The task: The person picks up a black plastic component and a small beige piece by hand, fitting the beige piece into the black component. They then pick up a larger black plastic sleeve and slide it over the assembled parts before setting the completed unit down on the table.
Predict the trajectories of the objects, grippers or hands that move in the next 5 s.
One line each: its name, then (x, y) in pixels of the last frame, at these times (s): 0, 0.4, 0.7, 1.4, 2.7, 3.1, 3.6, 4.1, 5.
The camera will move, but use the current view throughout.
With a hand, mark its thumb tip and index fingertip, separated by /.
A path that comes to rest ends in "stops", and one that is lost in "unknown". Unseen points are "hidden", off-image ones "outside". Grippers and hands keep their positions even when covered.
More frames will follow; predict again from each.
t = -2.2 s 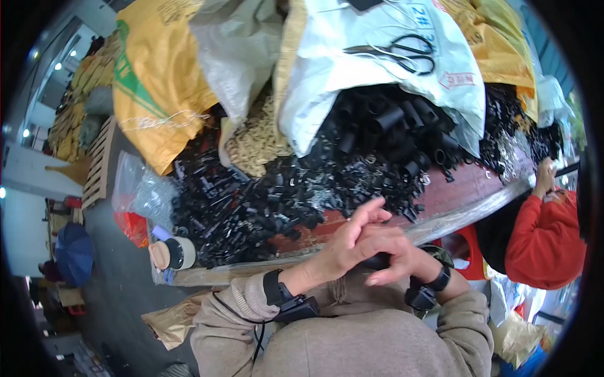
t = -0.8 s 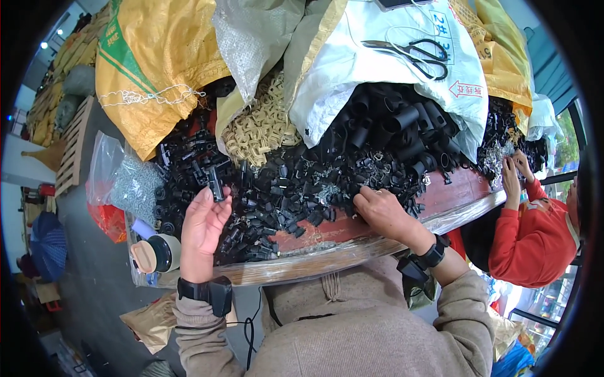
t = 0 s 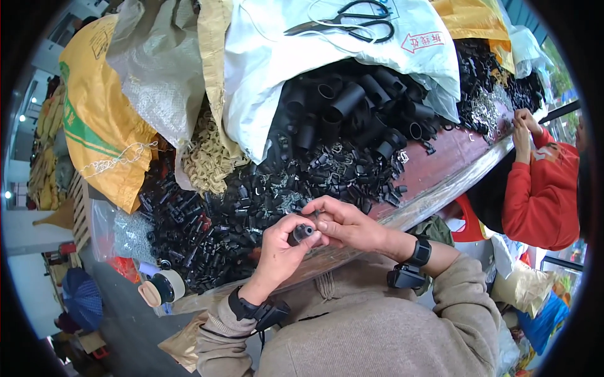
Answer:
black plastic component: (300, 234) (290, 235) (287, 236) (321, 231) (312, 226) (304, 224) (309, 219) (310, 218) (327, 222)
small metal clip: hidden hidden hidden hidden hidden (360, 183) (320, 216) (328, 216) hidden
left hand: (317, 233)/(314, 228) (309, 234)/(309, 236) (303, 237)/(307, 231) (311, 237)/(320, 221) (301, 235)/(310, 225) (295, 234)/(305, 223) (300, 228)/(308, 216) (302, 229)/(305, 215) (320, 224)/(330, 215)
right hand: (318, 223)/(305, 212) (316, 232)/(311, 230) (311, 239)/(316, 236) (330, 240)/(326, 235) (391, 165)/(392, 161) (361, 176)/(370, 186) (320, 216)/(326, 221) (334, 215)/(340, 215) (336, 226)/(335, 226)

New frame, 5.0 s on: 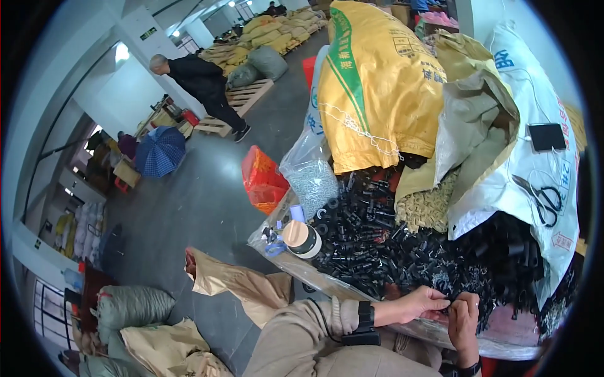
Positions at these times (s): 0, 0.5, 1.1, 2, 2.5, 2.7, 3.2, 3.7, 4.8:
black plastic component: (447, 303) (444, 302) (438, 290) (399, 270) (422, 272) (431, 275) (427, 274) (410, 273) (428, 282)
small beige plastic piece: hidden hidden hidden hidden (432, 280) (440, 284) (427, 294) (412, 293) (441, 289)
left hand: (446, 301)/(450, 302) (436, 300)/(442, 302) (429, 294)/(436, 292) (389, 274)/(398, 272) (414, 274)/(423, 273) (423, 276)/(431, 277) (418, 275)/(426, 275) (403, 271)/(407, 273) (418, 281)/(427, 282)
right hand: (452, 310)/(455, 308) (460, 311)/(468, 306) (480, 304)/(482, 302) (421, 232)/(425, 228) (432, 280)/(432, 280) (438, 288)/(440, 284) (421, 298)/(424, 290) (417, 295)/(420, 276) (446, 290)/(444, 290)

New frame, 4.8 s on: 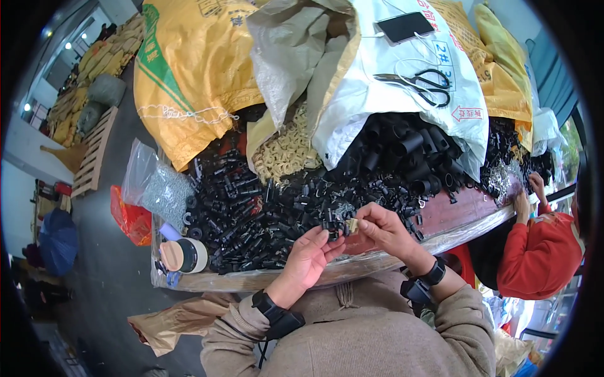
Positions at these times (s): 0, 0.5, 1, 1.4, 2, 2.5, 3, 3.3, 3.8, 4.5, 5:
black plastic component: (333, 226) (338, 235) (395, 244) (402, 203) (378, 225) (384, 214) (382, 226) stops
small beige plastic piece: (352, 225) (338, 241) (393, 250) (400, 211) (377, 233) (383, 220) (383, 233) (378, 234) (382, 235) (378, 232) (376, 230)
black plastic sleeve: hidden hidden (432, 191) (432, 191) (432, 191) (432, 191) (432, 191) (432, 191) (432, 191) (432, 191) (423, 200)
small black plastic piece: hidden hidden hidden hidden hidden (405, 220) (395, 231) (384, 236) (389, 228) hidden hidden
left hand: (321, 232)/(332, 226) (335, 244)/(343, 237) (392, 250)/(394, 250) (402, 212)/(404, 211) (376, 231)/(378, 231) (384, 218)/(385, 218) (380, 233)/(384, 229) (377, 235)/(379, 230) (382, 232)/(384, 228) (380, 230)/(385, 233) (378, 230)/(379, 227)
right hand: (358, 224)/(356, 224) (348, 241)/(349, 233) (404, 237)/(412, 228) (399, 207)/(402, 200) (401, 239)/(407, 232) (409, 219)/(406, 218) (404, 229)/(399, 223) (391, 238)/(388, 224) (389, 233)/(391, 222) (427, 216)/(426, 203) (428, 210)/(428, 191)

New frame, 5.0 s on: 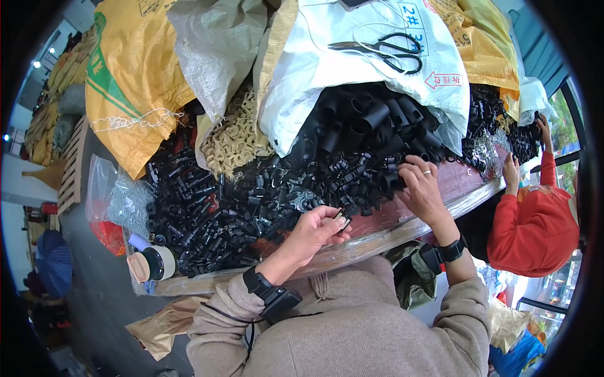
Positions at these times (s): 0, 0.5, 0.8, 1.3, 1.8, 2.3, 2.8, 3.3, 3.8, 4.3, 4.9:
black plastic component: (344, 214) (333, 229) (338, 227) (336, 238) (331, 229) (329, 227) hidden hidden hidden hidden hidden
small beige plastic piece: (341, 219) (333, 231) (338, 228) hidden hidden hidden hidden hidden hidden hidden hidden
black plastic sleeve: (394, 182) (357, 228) (362, 226) (358, 240) (350, 229) (351, 236) (362, 244) (363, 231) (434, 247) hidden hidden
left hand: (342, 219)/(345, 215) (336, 231)/(341, 224) (341, 229)/(345, 222) (337, 233)/(342, 228) (334, 225)/(337, 220) (338, 240)/(325, 197) (346, 246)/(331, 199) (345, 232)/(332, 204) (293, 221)/(281, 197) (219, 195)/(209, 182) (225, 216)/(226, 202)
right hand: (402, 191)/(400, 171) (365, 237)/(362, 213) (364, 240)/(361, 216) (357, 249)/(357, 227) (342, 242)/(348, 218) (351, 258)/(344, 214) (367, 279)/(332, 218) (359, 241)/(345, 211) (423, 272)/(422, 259) (377, 240)/(376, 233) (327, 201)/(329, 202)

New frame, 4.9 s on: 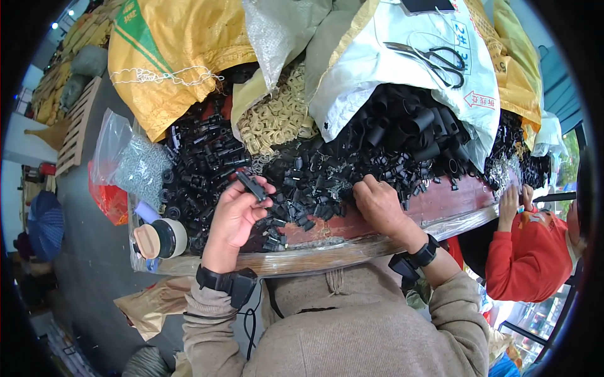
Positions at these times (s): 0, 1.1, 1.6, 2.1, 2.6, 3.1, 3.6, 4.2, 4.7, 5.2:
black plastic component: (251, 186) (337, 216) (333, 211) (337, 210) (338, 218) (327, 208) (337, 220) (351, 211) (358, 225) (355, 215)
left hand: (259, 194)/(262, 180) (358, 219)/(354, 217) (354, 216)/(351, 217) (357, 214)/(354, 216) (354, 221)/(352, 221) (348, 213)/(344, 214) (356, 225)/(353, 228) (349, 215)/(353, 203) (349, 228)/(356, 218) (345, 220)/(353, 214)
right hand: (360, 194)/(363, 196) (364, 213)/(355, 206) (361, 219)/(360, 221) (366, 212)/(363, 219) (362, 224)/(364, 221) (373, 263)/(368, 257) (364, 233)/(366, 227) (362, 231)/(363, 223) (363, 238)/(366, 234) (371, 224)/(374, 222)

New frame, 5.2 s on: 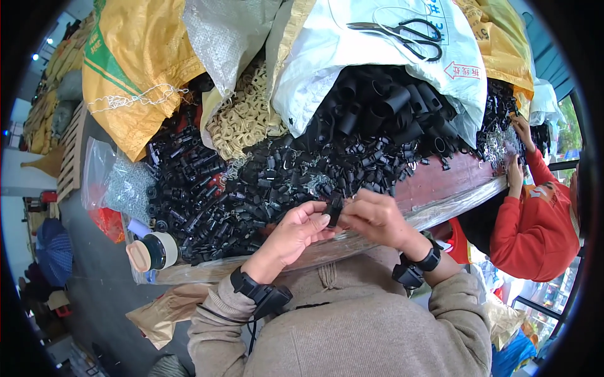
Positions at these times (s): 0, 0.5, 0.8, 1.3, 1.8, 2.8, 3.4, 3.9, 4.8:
black plastic component: (333, 209) (310, 209) (318, 206) (321, 208) (319, 208) (329, 202) (332, 195) (333, 206) (328, 204)
small metal clip: hidden hidden hidden hidden (415, 172) (370, 187) (341, 200) (341, 207) (342, 209)
left hand: (324, 215)/(332, 208) (301, 213)/(316, 208) (304, 212)/(321, 206) (310, 215)/(324, 209) (306, 215)/(318, 209) (318, 210)/(329, 203) (320, 201)/(333, 194) (321, 212)/(334, 205) (317, 206)/(331, 202)
right hand: (350, 217)/(353, 215) (412, 178)/(416, 174) (412, 173)/(416, 167) (410, 168)/(415, 164) (409, 173)/(412, 165) (375, 181)/(378, 194) (344, 196)/(341, 205) (344, 213)/(336, 209) (349, 218)/(346, 214)

